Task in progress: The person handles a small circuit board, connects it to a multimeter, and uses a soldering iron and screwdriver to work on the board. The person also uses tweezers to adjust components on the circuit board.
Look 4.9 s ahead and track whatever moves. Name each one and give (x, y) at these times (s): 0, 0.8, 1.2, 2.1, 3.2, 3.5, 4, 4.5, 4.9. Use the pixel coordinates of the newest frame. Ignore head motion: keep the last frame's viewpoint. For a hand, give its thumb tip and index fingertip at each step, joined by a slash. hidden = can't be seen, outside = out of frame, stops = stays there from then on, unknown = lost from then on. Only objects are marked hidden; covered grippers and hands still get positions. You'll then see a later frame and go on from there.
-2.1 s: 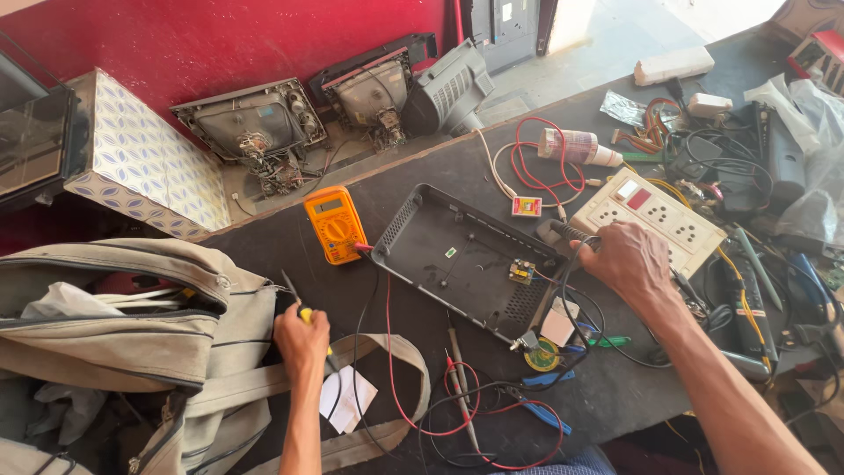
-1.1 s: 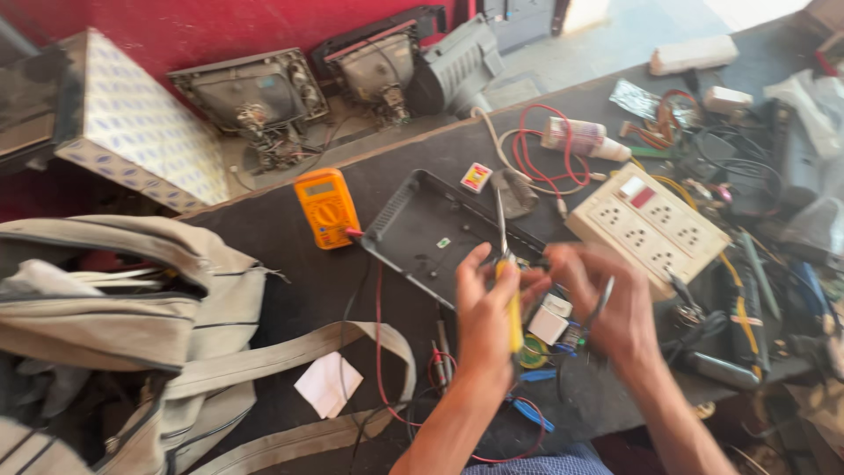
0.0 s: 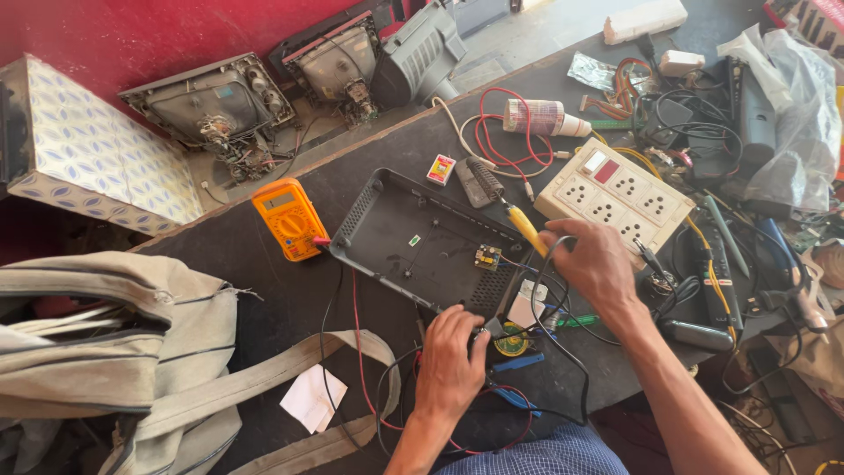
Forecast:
black power plug with cord: (615, 283) (627, 197) (629, 179) (621, 175) (624, 200) stops
left hand: (484, 333)/(477, 317) (463, 350)/(452, 326) (463, 350)/(451, 326) (463, 348)/(452, 325) (429, 347)/(413, 313) (410, 360)/(392, 328) (393, 397)/(363, 369) (388, 429)/(374, 407) (373, 421)/(367, 403)
right hand: (546, 238)/(549, 227) (628, 182)/(629, 174) (631, 169)/(633, 159) (632, 168)/(622, 162) (644, 189)/(613, 123) (623, 229)/(620, 191) (526, 262)/(527, 241) (488, 289)/(496, 289) (488, 281)/(493, 279)

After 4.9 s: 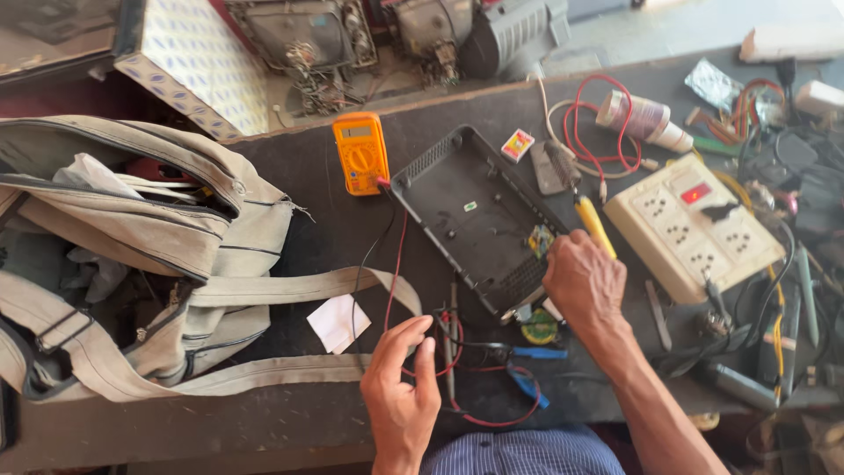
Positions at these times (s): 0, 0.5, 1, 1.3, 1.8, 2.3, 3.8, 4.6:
small green circuit board: (541, 241) (536, 232) (425, 319) (409, 347) (414, 347) (408, 341) (405, 346) (413, 354)
left hand: (427, 342)/(425, 324) (398, 306)/(396, 280) (371, 367)/(354, 297) (378, 387)/(369, 314) (388, 387)/(368, 306) (384, 379)/(366, 308) (382, 383)/(354, 319) (385, 388)/(360, 330)
right hand: (551, 261)/(556, 260) (528, 269)/(524, 263) (435, 345)/(433, 348) (424, 363)/(425, 373) (432, 362)/(430, 365) (428, 359)/(427, 360) stops

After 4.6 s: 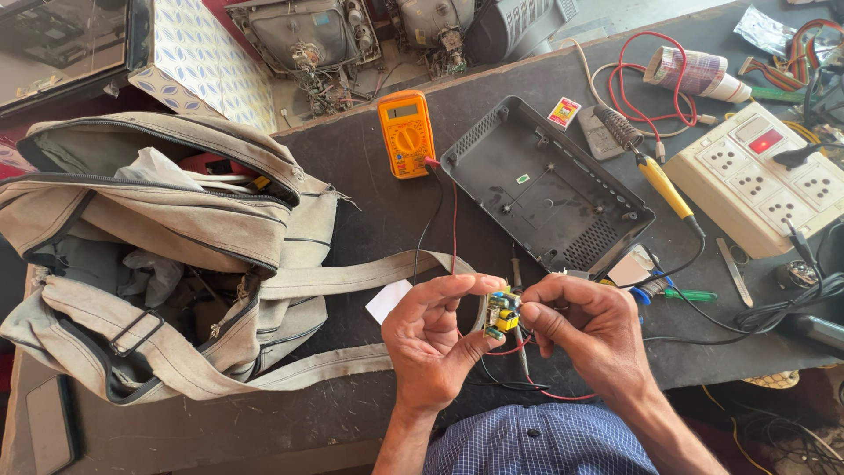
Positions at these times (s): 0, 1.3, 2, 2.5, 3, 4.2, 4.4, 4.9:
small green circuit board: (501, 311) (516, 324) (513, 324) (512, 320) (518, 324) (526, 324) (514, 321) (511, 326)
left hand: (504, 338)/(470, 278) (524, 353)/(504, 292) (522, 351)/(500, 291) (516, 349)/(491, 288) (529, 357)/(504, 288) (538, 356)/(508, 277) (526, 353)/(482, 273) (519, 359)/(474, 276)
right hand: (523, 309)/(522, 312) (518, 313)/(513, 314) (516, 314)/(513, 316) (516, 313)/(514, 316) (516, 318)/(505, 307) (504, 333)/(493, 323) (516, 318)/(502, 308) (518, 324)/(515, 314)

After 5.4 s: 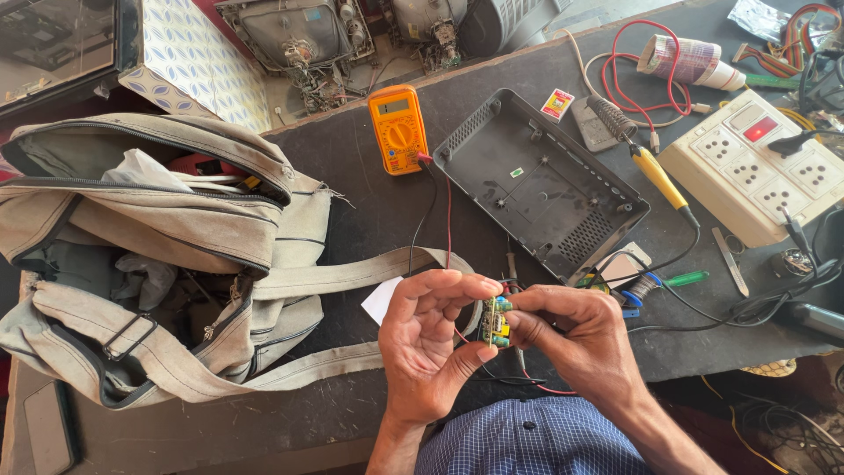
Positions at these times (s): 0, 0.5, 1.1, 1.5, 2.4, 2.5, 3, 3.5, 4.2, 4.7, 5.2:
left hand: (499, 351)/(457, 272) (502, 357)/(471, 257) (498, 357)/(471, 249) (490, 354)/(467, 250) (505, 347)/(484, 238) (503, 347)/(483, 238) (506, 343)/(452, 229) (506, 344)/(424, 225) (503, 343)/(422, 230) stops
right hand: (506, 319)/(504, 311) (503, 324)/(493, 315) (500, 330)/(491, 318) (498, 331)/(490, 319) (528, 336)/(532, 309) (528, 337)/(532, 310) (526, 334)/(533, 308) (525, 334)/(530, 309) stops

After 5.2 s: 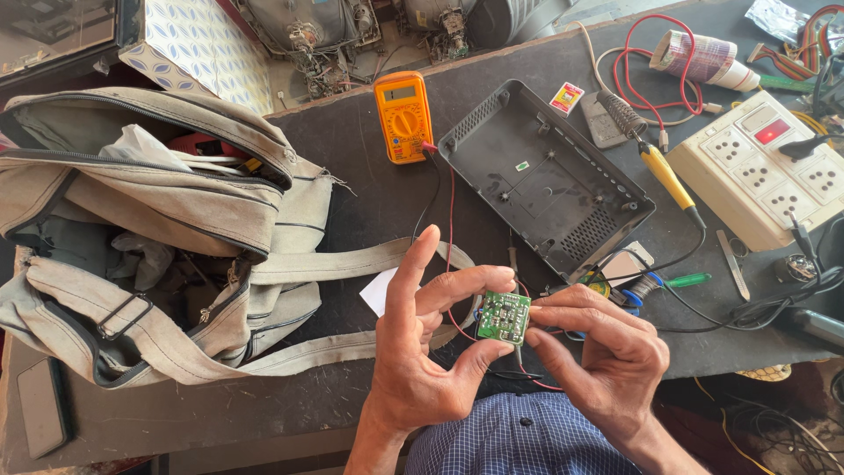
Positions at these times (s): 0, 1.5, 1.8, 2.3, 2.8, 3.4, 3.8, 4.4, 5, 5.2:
small green circuit board: (504, 317) (507, 316) (510, 314) (510, 316) (509, 315) (510, 316) (509, 312) (517, 310) (518, 303) (520, 303)
left hand: (510, 346)/(429, 228) (521, 341)/(431, 237) (523, 340)/(435, 242) (525, 343)/(437, 244) (525, 341)/(435, 243) (524, 339)/(433, 241) (525, 335)/(435, 240) (506, 328)/(440, 225) (509, 318)/(454, 237) (513, 324)/(455, 240)
right hand: (528, 336)/(533, 310) (526, 331)/(528, 312) (525, 331)/(524, 313) (525, 332)/(522, 313) (525, 334)/(521, 315) (524, 334)/(521, 315) (526, 330)/(522, 314) (539, 322)/(540, 305) (545, 314)/(537, 300) (546, 324)/(542, 293)

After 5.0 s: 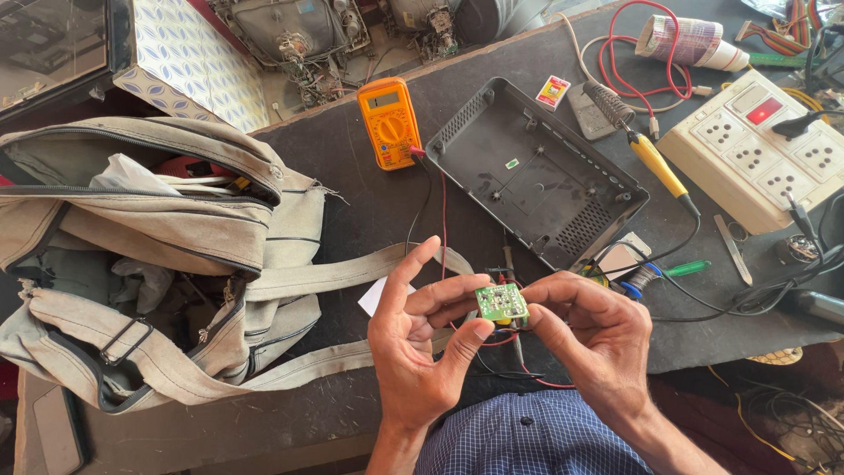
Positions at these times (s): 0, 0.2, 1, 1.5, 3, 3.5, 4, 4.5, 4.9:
left hand: (490, 321)/(433, 241) (494, 328)/(433, 244) (502, 338)/(435, 250) (503, 343)/(434, 252) (504, 348)/(439, 257) (502, 346)/(435, 255) stops
right hand: (531, 313)/(523, 298) (531, 323)/(526, 293) (513, 336)/(527, 297) (516, 334)/(531, 298) (518, 337)/(533, 297) (515, 338)/(530, 296) (513, 336)/(526, 297) stops

